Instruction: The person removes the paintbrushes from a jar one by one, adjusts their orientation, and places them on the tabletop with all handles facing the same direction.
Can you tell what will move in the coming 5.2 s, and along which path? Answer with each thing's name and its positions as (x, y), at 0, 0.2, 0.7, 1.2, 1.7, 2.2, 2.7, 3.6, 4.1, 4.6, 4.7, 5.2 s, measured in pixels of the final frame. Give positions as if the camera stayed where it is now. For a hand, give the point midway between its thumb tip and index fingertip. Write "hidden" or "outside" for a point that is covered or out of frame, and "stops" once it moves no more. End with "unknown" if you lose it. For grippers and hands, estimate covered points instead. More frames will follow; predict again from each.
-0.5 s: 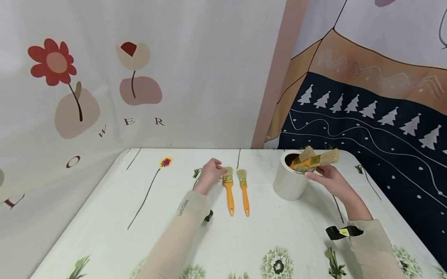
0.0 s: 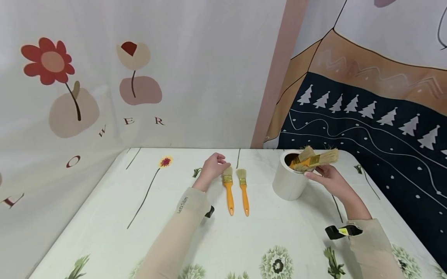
orange-handled paintbrush: (312, 161) (312, 161) (312, 161) (312, 161) (312, 161) (312, 161) (320, 159) (291, 148) (273, 139) (246, 144) (242, 146) (226, 154)
left hand: (221, 161) (224, 159) (237, 152) (256, 147) (296, 148) (323, 157) (322, 158) (290, 129) (265, 119) (237, 122) (233, 124) (216, 132)

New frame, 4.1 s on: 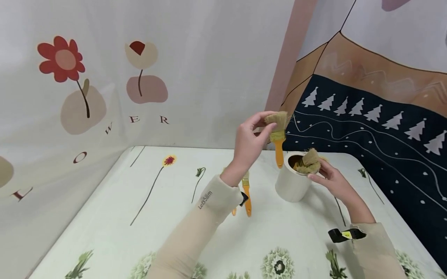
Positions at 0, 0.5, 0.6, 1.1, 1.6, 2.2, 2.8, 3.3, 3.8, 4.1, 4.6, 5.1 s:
orange-handled paintbrush: (278, 139) (251, 144) (246, 146) (230, 154) (222, 163) (217, 172) (216, 179) (217, 185) (217, 187) (216, 187) stops
left hand: (270, 120) (242, 123) (238, 124) (221, 132) (213, 139) (208, 147) (208, 156) (209, 163) (209, 169) stops

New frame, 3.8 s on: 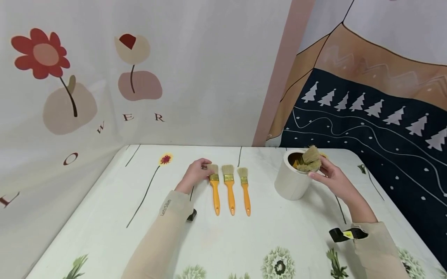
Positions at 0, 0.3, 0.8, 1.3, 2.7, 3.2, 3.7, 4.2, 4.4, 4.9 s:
orange-handled paintbrush: (215, 188) (214, 189) (214, 192) (215, 195) (217, 200) stops
left hand: (207, 168) (206, 168) (206, 169) (206, 170) (223, 150) (252, 151) (288, 161) (299, 167) stops

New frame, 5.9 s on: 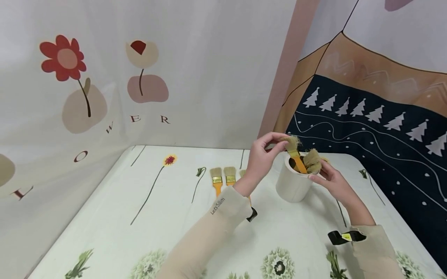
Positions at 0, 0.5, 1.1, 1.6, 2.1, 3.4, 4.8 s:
narrow orange-handled paintbrush: (297, 157) (266, 144) (233, 148) (216, 157) (207, 169) (205, 189) (204, 189)
left hand: (282, 140) (247, 125) (214, 130) (197, 137) (190, 146) (195, 168) (194, 160)

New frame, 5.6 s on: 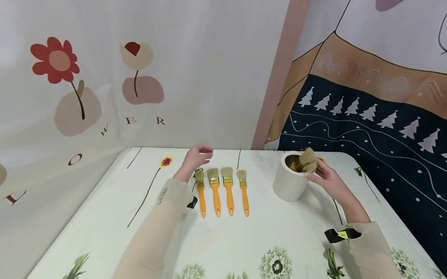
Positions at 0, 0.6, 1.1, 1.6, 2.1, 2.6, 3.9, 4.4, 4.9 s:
wide orange-handled paintbrush: (305, 159) (305, 159) (305, 159) (305, 159) (305, 159) (303, 159) (295, 150) (275, 146) (248, 150)
left hand: (206, 152) (230, 148) (257, 147) (286, 152) (300, 156) (298, 160) (292, 135) (268, 123) (240, 127)

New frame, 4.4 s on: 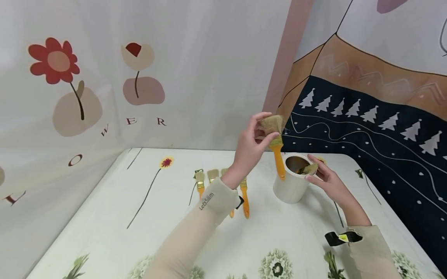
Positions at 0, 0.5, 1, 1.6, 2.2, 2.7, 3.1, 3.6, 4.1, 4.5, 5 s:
wide orange-handled paintbrush: (276, 147) (249, 151) (224, 155) (206, 164) (193, 174) (189, 182) (189, 188) (189, 192) stops
left hand: (269, 124) (241, 128) (216, 133) (196, 143) (183, 152) (179, 160) (178, 169) (178, 173) (180, 175) (180, 169) (209, 155)

